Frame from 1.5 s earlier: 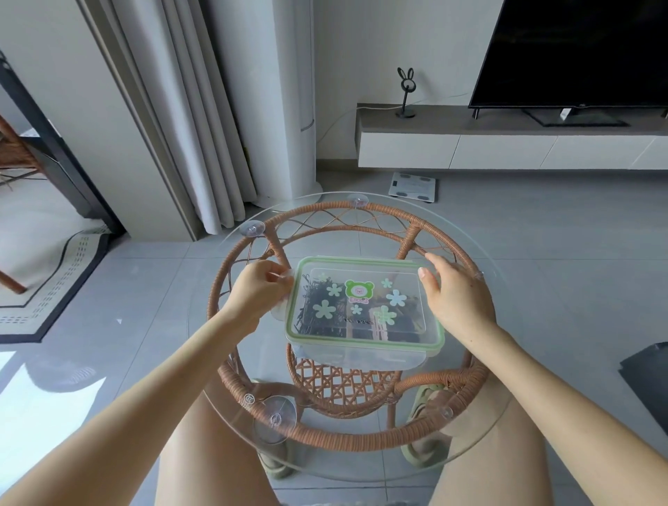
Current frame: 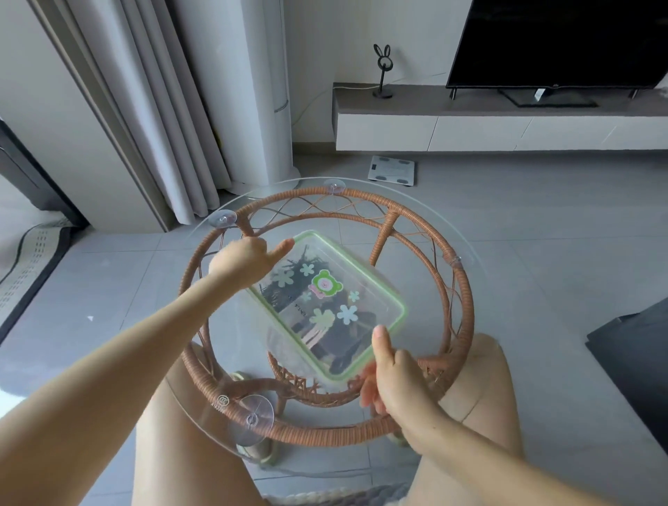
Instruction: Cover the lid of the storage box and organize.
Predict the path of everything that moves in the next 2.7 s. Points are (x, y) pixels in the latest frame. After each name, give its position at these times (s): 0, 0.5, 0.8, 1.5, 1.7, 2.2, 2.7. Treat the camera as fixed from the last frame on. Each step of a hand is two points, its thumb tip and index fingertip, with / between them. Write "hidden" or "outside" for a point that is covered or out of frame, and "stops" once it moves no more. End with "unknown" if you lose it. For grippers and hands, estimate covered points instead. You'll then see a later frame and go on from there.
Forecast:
clear storage box with green-rimmed flower lid: (326, 307) (314, 312) (318, 310) (276, 312) (238, 337) (29, 352) (170, 329)
left hand: (292, 237)/(262, 266) (277, 293)/(245, 345) (271, 292)/(259, 344) (230, 330)/(231, 345) (204, 367)/(187, 342) outside (128, 331)/(118, 324)
right hand: (372, 325)/(363, 384) (341, 285)/(372, 290) (351, 278)/(382, 313) (305, 315)/(302, 356) (256, 359)/(244, 399) (309, 268)/(323, 260) (333, 266)/(346, 250)

